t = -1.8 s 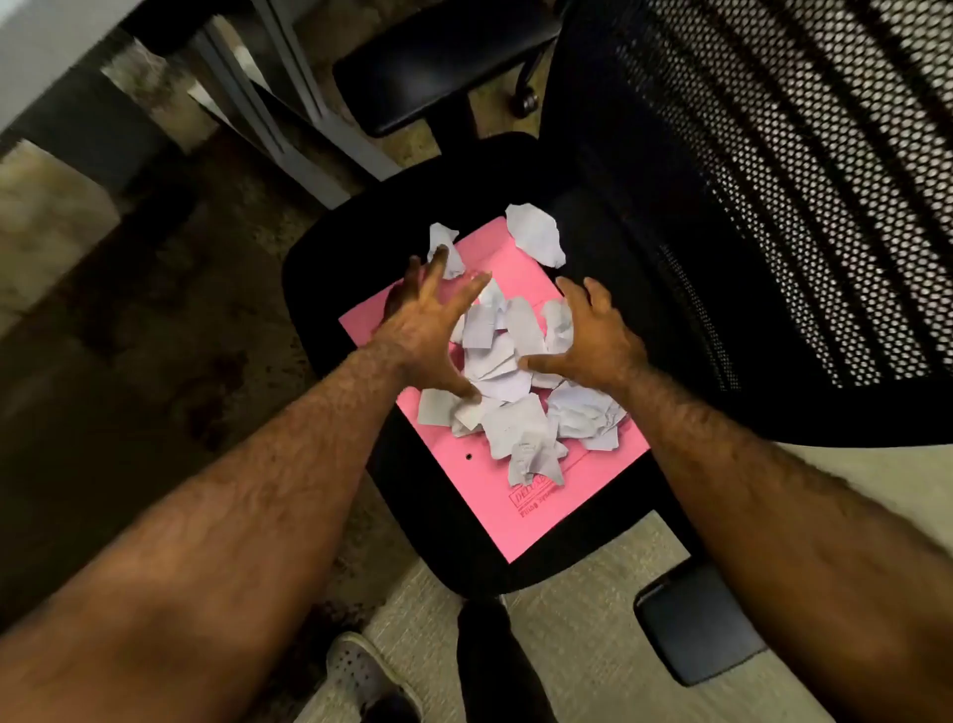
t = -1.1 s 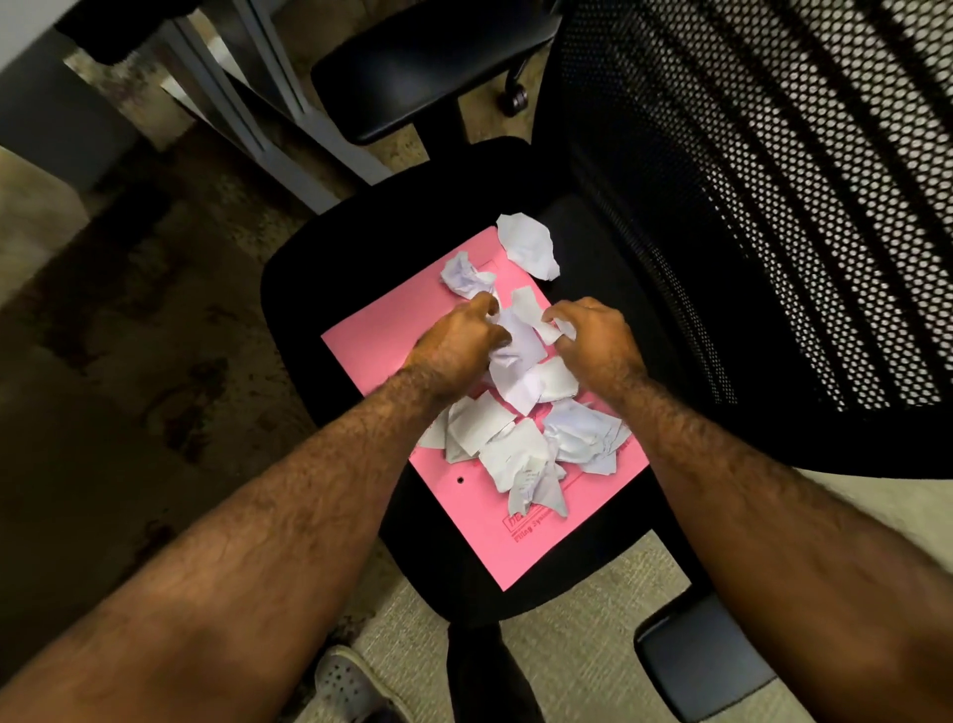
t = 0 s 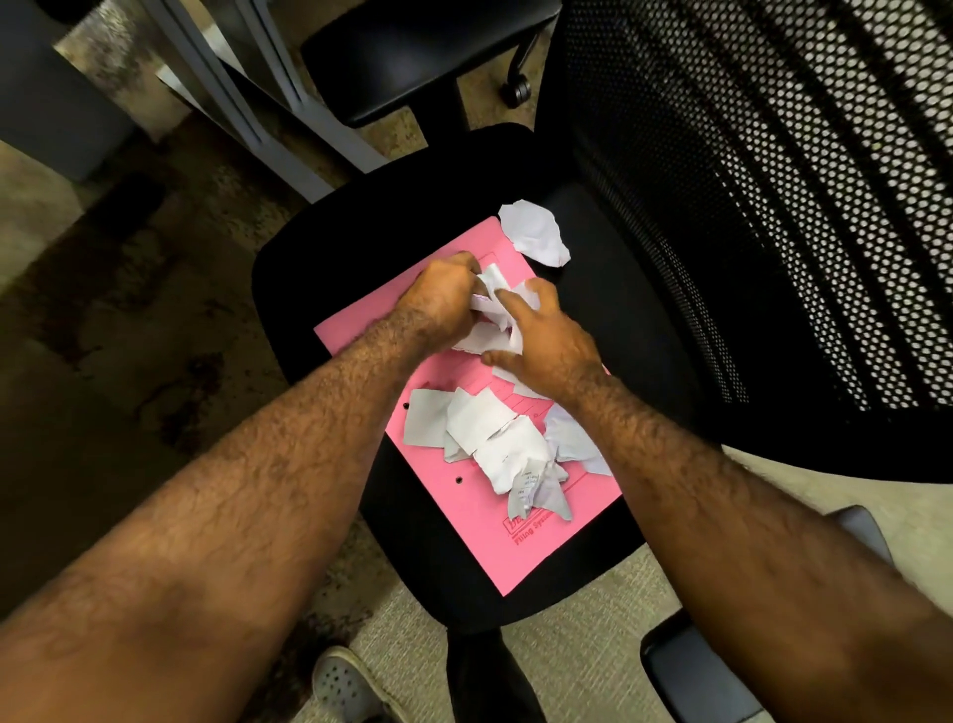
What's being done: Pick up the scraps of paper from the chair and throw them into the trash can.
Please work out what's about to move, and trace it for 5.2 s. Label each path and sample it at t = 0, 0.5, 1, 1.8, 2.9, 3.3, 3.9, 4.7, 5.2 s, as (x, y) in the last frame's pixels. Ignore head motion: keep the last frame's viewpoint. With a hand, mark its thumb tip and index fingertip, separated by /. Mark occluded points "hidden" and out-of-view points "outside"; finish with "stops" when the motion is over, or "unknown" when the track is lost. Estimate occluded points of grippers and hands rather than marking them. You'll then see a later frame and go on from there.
bunch of white paper scraps: (485, 310) (455, 288) (289, 331) outside outside outside outside hidden hidden
bunch of white paper scraps: (521, 301) (539, 279) (499, 279) outside outside outside outside hidden hidden
bunch of white paper scraps: (521, 465) (521, 465) (521, 465) (521, 465) (521, 465) (521, 465) (521, 465) (521, 465) (494, 436)
crumpled white paper scraps: (575, 440) (575, 440) (575, 440) (575, 440) (575, 440) (575, 440) (575, 440) (575, 440) (534, 416)
small rectangular white paper scrap: hidden (520, 265) (491, 224) hidden (162, 613) (162, 613) (162, 613) hidden hidden
left hand: (480, 309)/(478, 292) (460, 285)/(447, 267) (300, 353)/(277, 323) outside outside outside outside/(130, 696) (502, 495)/(490, 382) (474, 436)/(486, 396)
right hand: (486, 357)/(500, 296) (539, 292)/(540, 284) (438, 304)/(453, 306) outside outside outside outside/(109, 711) (516, 471)/(589, 390) (530, 449)/(546, 383)

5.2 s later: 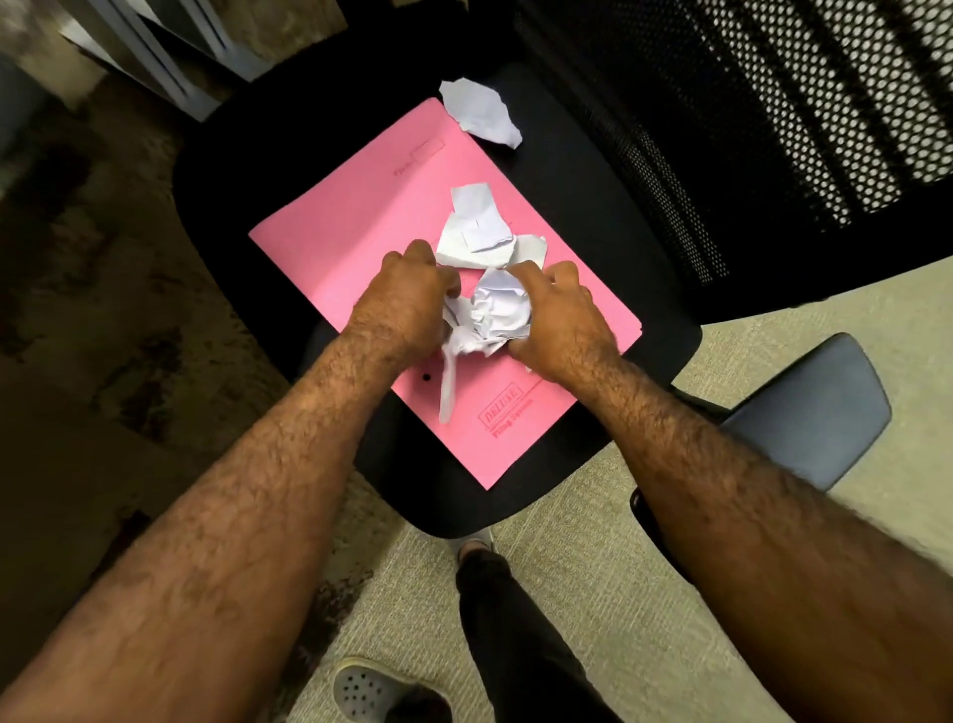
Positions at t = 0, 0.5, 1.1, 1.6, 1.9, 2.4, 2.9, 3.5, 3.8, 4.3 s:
bunch of white paper scraps: (462, 328) (438, 309) (450, 317) (456, 319) (456, 308) (438, 290) (506, 362) (223, 352) outside outside
crumpled white paper scraps: (502, 306) (512, 264) (491, 286) (489, 288) (505, 267) (520, 250) (545, 251) (322, 265) outside outside
left hand: (442, 334)/(450, 292) (433, 286)/(438, 275) (438, 342)/(452, 271) (431, 327)/(443, 286) (448, 325)/(452, 273) (428, 304)/(435, 285) (493, 361)/(497, 345) (204, 401)/(172, 387) outside outside
right hand: (503, 343)/(511, 270) (553, 287)/(547, 266) (504, 309)/(461, 212) (482, 306)/(475, 262) (489, 288)/(492, 251) (509, 271)/(507, 230) (527, 275)/(532, 233) (282, 315)/(289, 256) outside outside

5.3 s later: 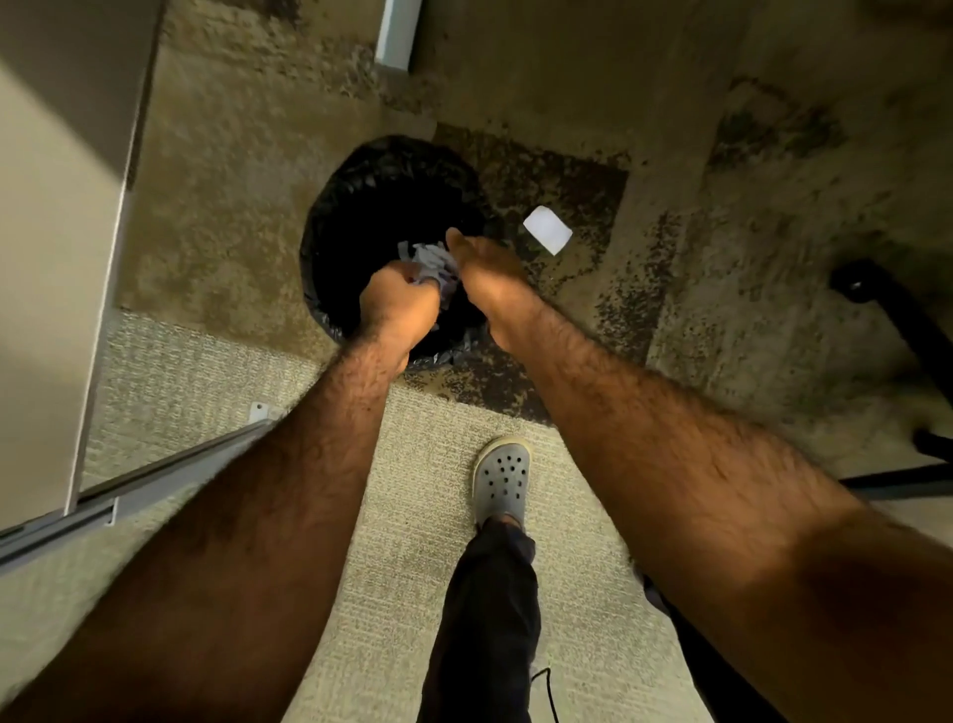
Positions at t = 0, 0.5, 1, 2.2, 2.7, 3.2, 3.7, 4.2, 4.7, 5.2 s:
bunch of white paper scraps: outside outside outside outside outside outside outside outside outside (561, 291)
bunch of white paper scraps: outside outside outside outside outside outside outside outside outside (666, 262)
rounded white paper scrap: outside outside outside outside outside outside outside outside outside (768, 268)
left hand: (431, 275)/(435, 275) (840, 285)/(836, 290) outside outside outside outside outside outside outside (602, 312)/(592, 267)
right hand: (458, 227)/(451, 265) outside/(899, 289) outside outside outside outside outside outside outside (761, 235)/(751, 256)

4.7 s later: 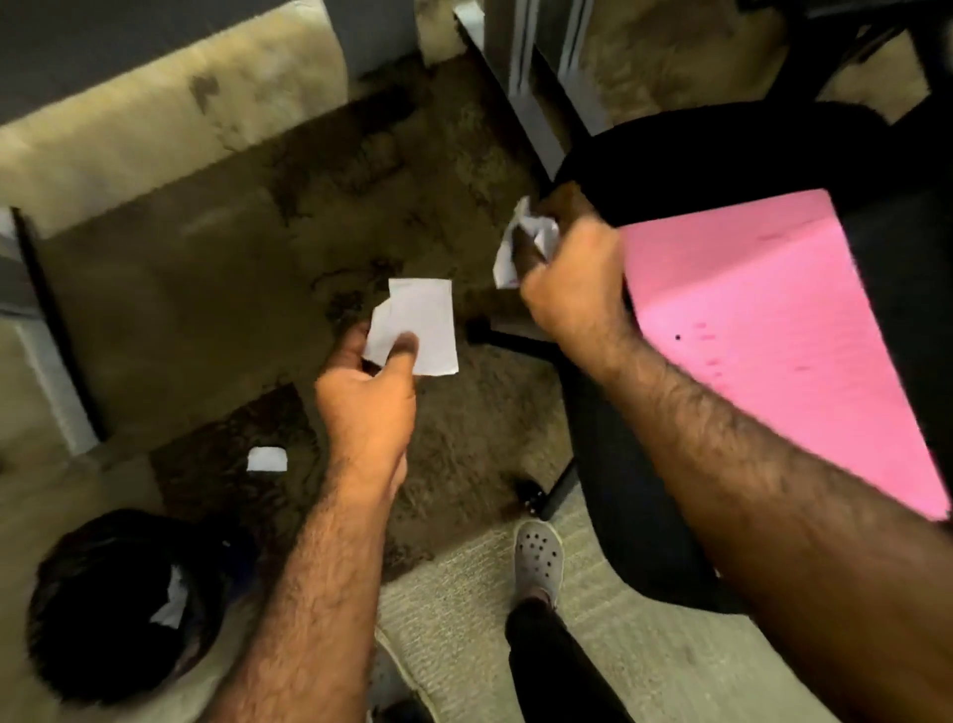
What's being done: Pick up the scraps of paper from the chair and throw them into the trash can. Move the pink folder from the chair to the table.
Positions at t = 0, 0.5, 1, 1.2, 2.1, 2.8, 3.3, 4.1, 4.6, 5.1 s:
bunch of white paper scraps: (415, 328) (169, 590) (123, 633) (142, 604) (170, 603) stops
bunch of white paper scraps: (526, 241) (195, 537) (140, 607) (149, 579) (182, 572) stops
rounded white paper scrap: (514, 250) (146, 576) (97, 648) (111, 617) hidden hidden hidden hidden hidden hidden
small rectangular white paper scrap: (267, 459) (267, 459) (267, 459) (267, 459) (267, 459) (267, 459) (220, 475) (100, 516) hidden hidden
left hand: (411, 335)/(395, 315) (88, 663)/(77, 635) (54, 706)/(58, 679) (93, 659)/(93, 643) (170, 558)/(155, 539) unknown
right hand: (528, 239)/(525, 230) (122, 568)/(142, 569) (80, 659)/(96, 645) (84, 623)/(122, 595) (229, 474)/(244, 473) unknown

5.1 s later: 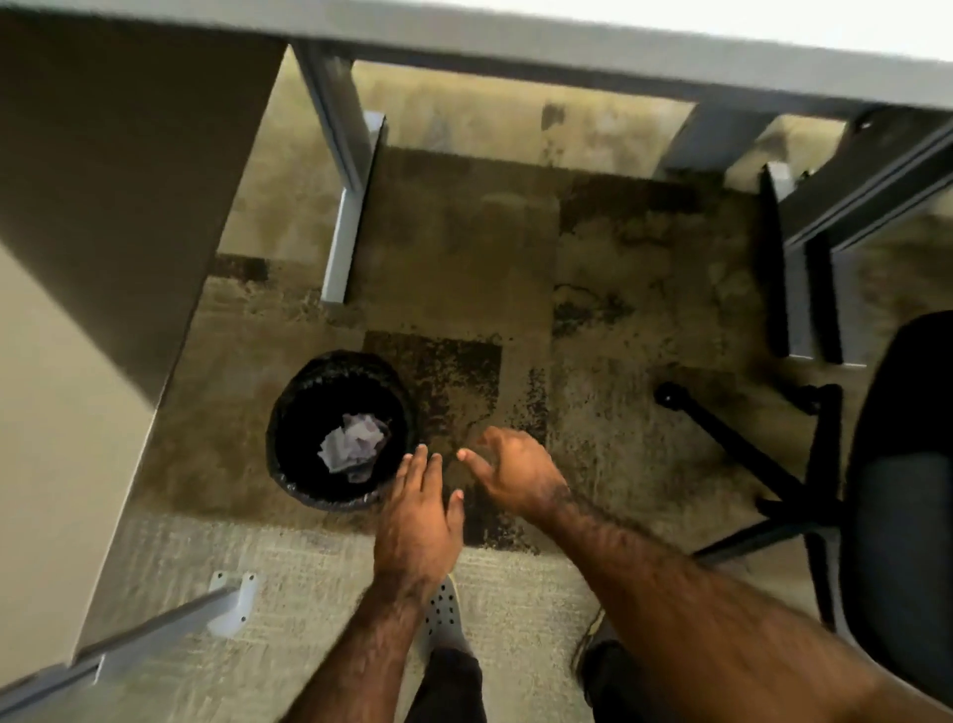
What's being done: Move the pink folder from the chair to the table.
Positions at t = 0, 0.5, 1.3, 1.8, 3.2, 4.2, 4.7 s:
left hand: (461, 485)/(439, 445) (750, 477)/(722, 415) outside outside outside outside outside
right hand: (467, 447)/(484, 446) (795, 436)/(785, 434) outside outside unknown

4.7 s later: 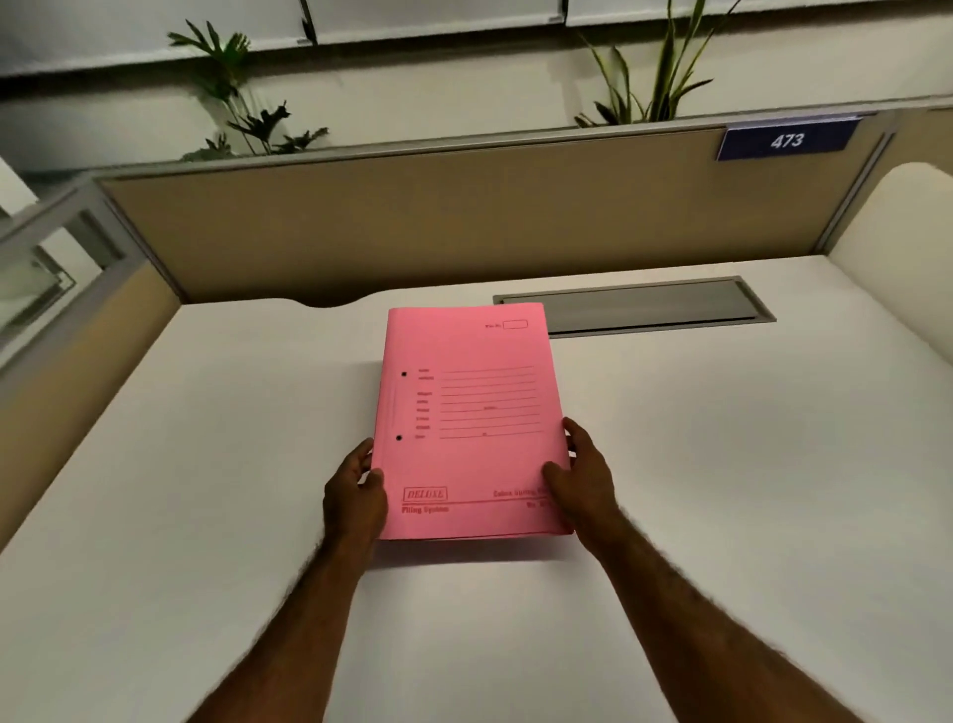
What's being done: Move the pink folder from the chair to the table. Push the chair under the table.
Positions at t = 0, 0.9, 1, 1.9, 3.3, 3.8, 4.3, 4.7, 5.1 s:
pink folder: (471, 417) (428, 361) stops
left hand: (372, 471)/(369, 441) (380, 395)/(353, 382) (390, 406)/(365, 388) outside/(397, 672) unknown
right hand: (549, 465)/(564, 419) (474, 395)/(494, 370) (474, 406)/(492, 380) outside/(515, 698) unknown

